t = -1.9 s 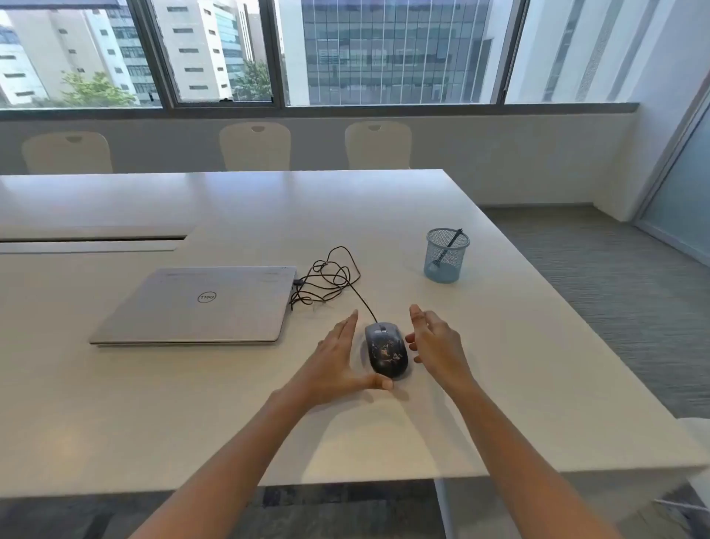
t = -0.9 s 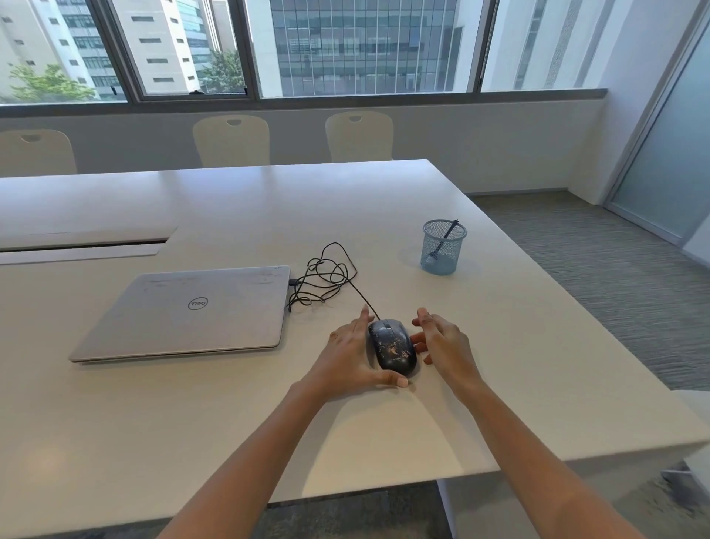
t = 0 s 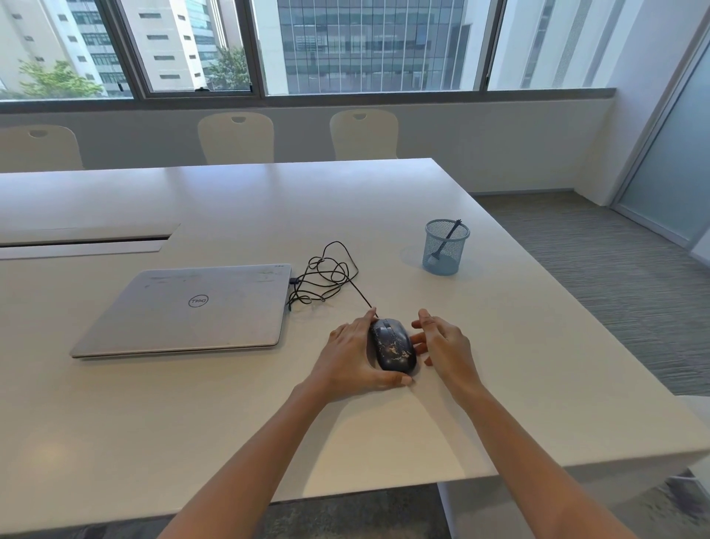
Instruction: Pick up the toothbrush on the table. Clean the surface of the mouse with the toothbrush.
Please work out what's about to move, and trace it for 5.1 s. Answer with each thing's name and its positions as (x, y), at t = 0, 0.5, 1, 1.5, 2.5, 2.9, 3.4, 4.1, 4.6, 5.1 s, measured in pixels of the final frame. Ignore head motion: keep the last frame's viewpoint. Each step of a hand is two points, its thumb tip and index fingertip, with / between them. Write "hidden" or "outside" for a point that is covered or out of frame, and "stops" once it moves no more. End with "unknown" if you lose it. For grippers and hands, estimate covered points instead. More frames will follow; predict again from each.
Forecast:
black wired computer mouse: (394, 346) (395, 345) (395, 335) (403, 335) (420, 357) (447, 406) (472, 497) outside outside outside
small blue toothbrush: (447, 239) (447, 239) (447, 239) (446, 240) (482, 202) (578, 275) (607, 488) outside outside outside
left hand: (416, 380)/(374, 307) (415, 379)/(377, 306) (418, 367)/(373, 293) (426, 370)/(378, 295) (447, 400)/(395, 316) (479, 462)/(420, 352) outside/(452, 425) outside/(479, 508) outside/(484, 518) outside/(492, 515)
right hand: (425, 310)/(412, 329) (434, 302)/(424, 315) (467, 221)/(471, 225) (452, 224)/(465, 230) (499, 183)/(498, 183) (620, 247)/(617, 247) (698, 510)/(680, 499) outside outside outside

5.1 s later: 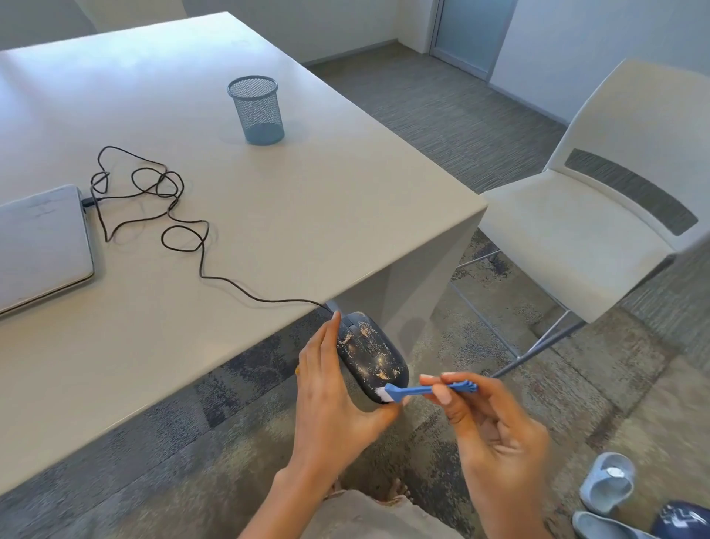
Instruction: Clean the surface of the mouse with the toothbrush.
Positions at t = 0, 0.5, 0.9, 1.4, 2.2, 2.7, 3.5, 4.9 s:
black wired computer mouse: (372, 357) (374, 356) (371, 350) (371, 353) (371, 342) (378, 342) (381, 337) (379, 336)
small blue toothbrush: (427, 390) (451, 344) (415, 379) (433, 343) (397, 355) (435, 312) (417, 322) (432, 279)
left hand: (405, 397)/(340, 312) (410, 399)/(339, 312) (406, 391)/(336, 310) (409, 390)/(336, 310) (407, 376)/(338, 301) (415, 379)/(341, 301) (417, 375)/(341, 295) (417, 377)/(338, 292)
right hand: (436, 387)/(444, 382) (468, 344)/(469, 335) (423, 380)/(422, 367) (449, 338)/(448, 323) (406, 350)/(405, 338) (440, 308)/(443, 297) (429, 316)/(428, 303) (441, 272)/(440, 259)

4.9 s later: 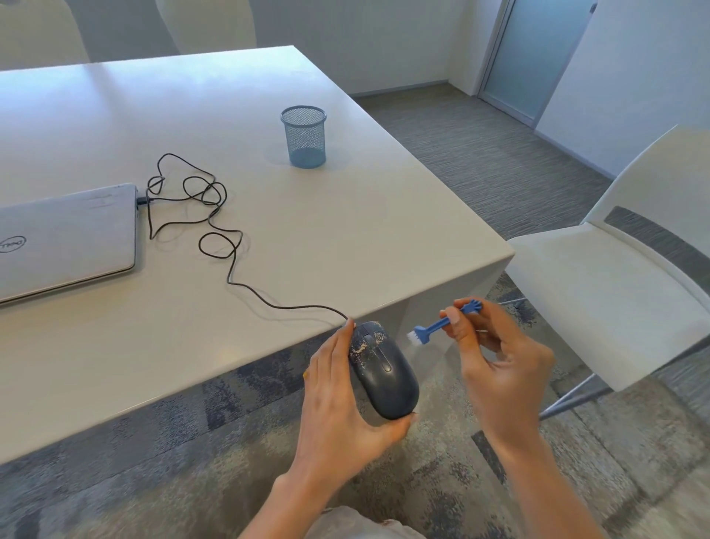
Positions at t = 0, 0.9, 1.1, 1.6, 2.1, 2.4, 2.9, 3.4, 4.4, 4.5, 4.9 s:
black wired computer mouse: (384, 370) (381, 374) (382, 375) (384, 375) (383, 378) (386, 377) (382, 378) (380, 378) (374, 379) (378, 380) (366, 376)
small blue toothbrush: (444, 322) (410, 316) (414, 307) (398, 306) (411, 305) (409, 310) (429, 317) (413, 321) (382, 345) (378, 321) (366, 348)
left hand: (417, 419)/(350, 319) (416, 423)/(348, 323) (415, 424)/(349, 323) (417, 425)/(350, 323) (416, 427)/(351, 325) (419, 425)/(354, 324) (417, 427)/(351, 328) (416, 429)/(343, 322) (409, 426)/(337, 323) (412, 428)/(339, 322) (401, 418)/(330, 318)
right hand: (454, 316)/(455, 304) (417, 304)/(420, 295) (423, 294)/(424, 284) (411, 289)/(411, 281) (421, 285)/(420, 285) (427, 288)/(425, 288) (436, 300)/(436, 300) (413, 318)/(416, 307) (389, 341)/(388, 328) (388, 323)/(384, 310) (378, 356)/(367, 346)

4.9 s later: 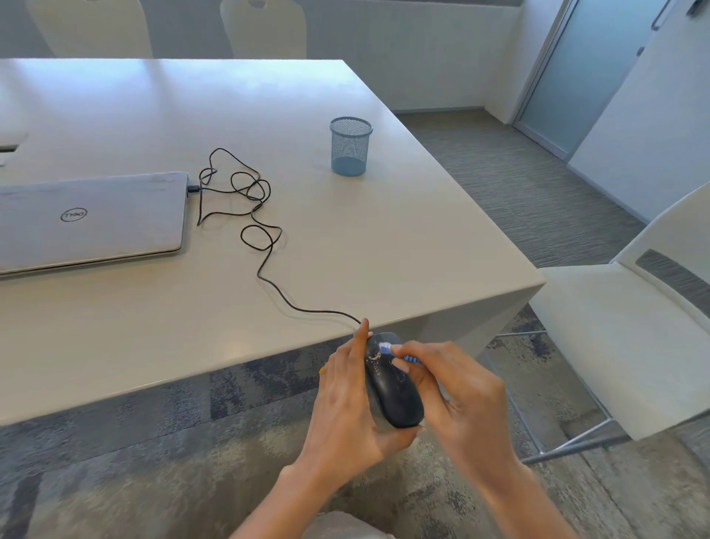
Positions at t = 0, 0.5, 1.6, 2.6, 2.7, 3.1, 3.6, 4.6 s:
black wired computer mouse: (393, 381) (408, 385) (406, 382) (408, 381) (411, 382) (403, 375) (411, 371) (409, 381)
small blue toothbrush: (398, 352) (408, 331) (405, 332) (424, 361) (428, 344) (407, 386) (422, 338) (440, 325)
left hand: (422, 428)/(364, 320) (438, 438)/(376, 321) (440, 435)/(375, 317) (435, 434)/(375, 319) (439, 434)/(377, 319) (432, 425)/(372, 315) (439, 420)/(378, 309) (437, 431)/(378, 319)
right hand: (410, 362)/(400, 351) (419, 337)/(412, 325) (419, 337)/(411, 325) (432, 364)/(429, 353) (432, 353)/(427, 339) (416, 374)/(411, 365) (430, 336)/(427, 330) (444, 310)/(442, 314)

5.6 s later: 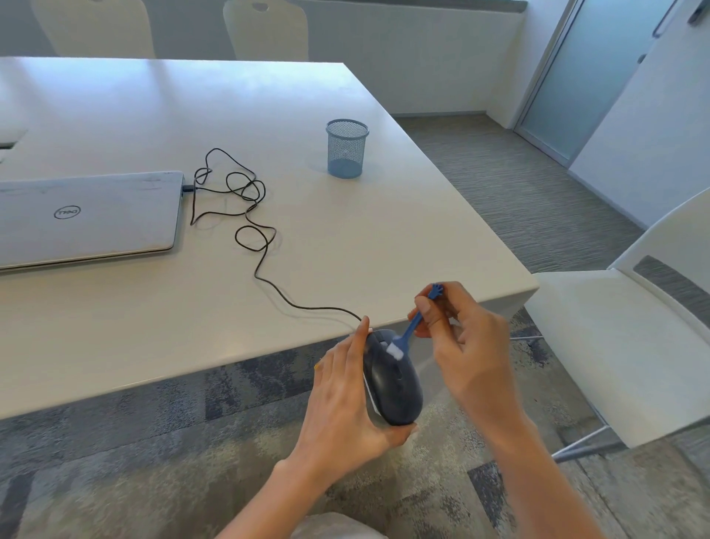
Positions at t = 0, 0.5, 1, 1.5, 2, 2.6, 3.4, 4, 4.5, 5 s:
black wired computer mouse: (392, 377) (391, 378) (388, 376) (392, 374) (388, 375) (391, 385) (381, 381) (376, 376) (376, 376) (387, 382)
small blue toothbrush: (415, 322) (414, 326) (415, 353) (421, 371) (424, 353) (388, 322) (390, 323) (423, 393) (427, 377) (427, 392)
left hand: (420, 428)/(364, 315) (419, 426)/(366, 316) (414, 428)/(359, 315) (418, 425)/(363, 315) (415, 424)/(359, 315) (422, 438)/(363, 321) (411, 432)/(350, 316) (403, 426)/(343, 314) (405, 424)/(344, 315) (418, 433)/(363, 326)
right hand: (421, 300)/(420, 307) (419, 301)/(418, 304) (425, 334)/(421, 339) (439, 354)/(433, 356) (430, 352)/(426, 346) (396, 319)/(392, 310) (393, 322)/(389, 317) (430, 382)/(420, 383) (431, 366)/(424, 367) (427, 369)/(422, 386)

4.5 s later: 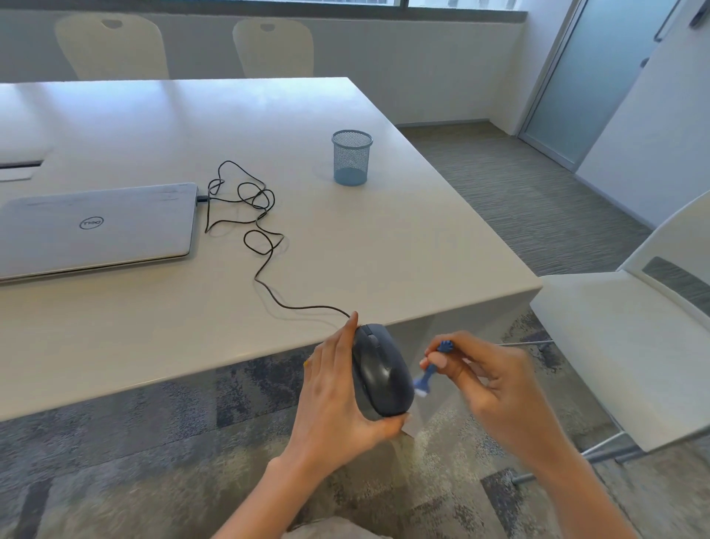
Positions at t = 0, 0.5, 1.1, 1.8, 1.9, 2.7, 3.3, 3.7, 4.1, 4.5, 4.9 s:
black wired computer mouse: (383, 370) (394, 376) (390, 379) (392, 378) (393, 379) (393, 371) (395, 372) (399, 375) (397, 379) stops
small blue toothbrush: (432, 369) (432, 386) (426, 389) (419, 343) (420, 318) (440, 389) (451, 375) (434, 389) (431, 383) (430, 384) (430, 395)
left hand: (412, 416)/(351, 313) (424, 425)/(370, 323) (419, 421)/(369, 318) (419, 422)/(375, 322) (421, 425)/(377, 323) (426, 422)/(374, 311) (427, 422)/(379, 316) (433, 423)/(385, 318) (428, 425)/(381, 326) (426, 428)/(376, 316) (420, 431)/(378, 329)
right hand: (435, 359)/(428, 360) (432, 364)/(428, 380) (421, 369)/(418, 381) (434, 333)/(425, 323) (434, 324)/(425, 315) (448, 376)/(442, 373) (473, 364)/(463, 359) (439, 367)/(432, 380) (431, 364)/(422, 378) (425, 368)/(413, 377) (427, 377)/(415, 375)

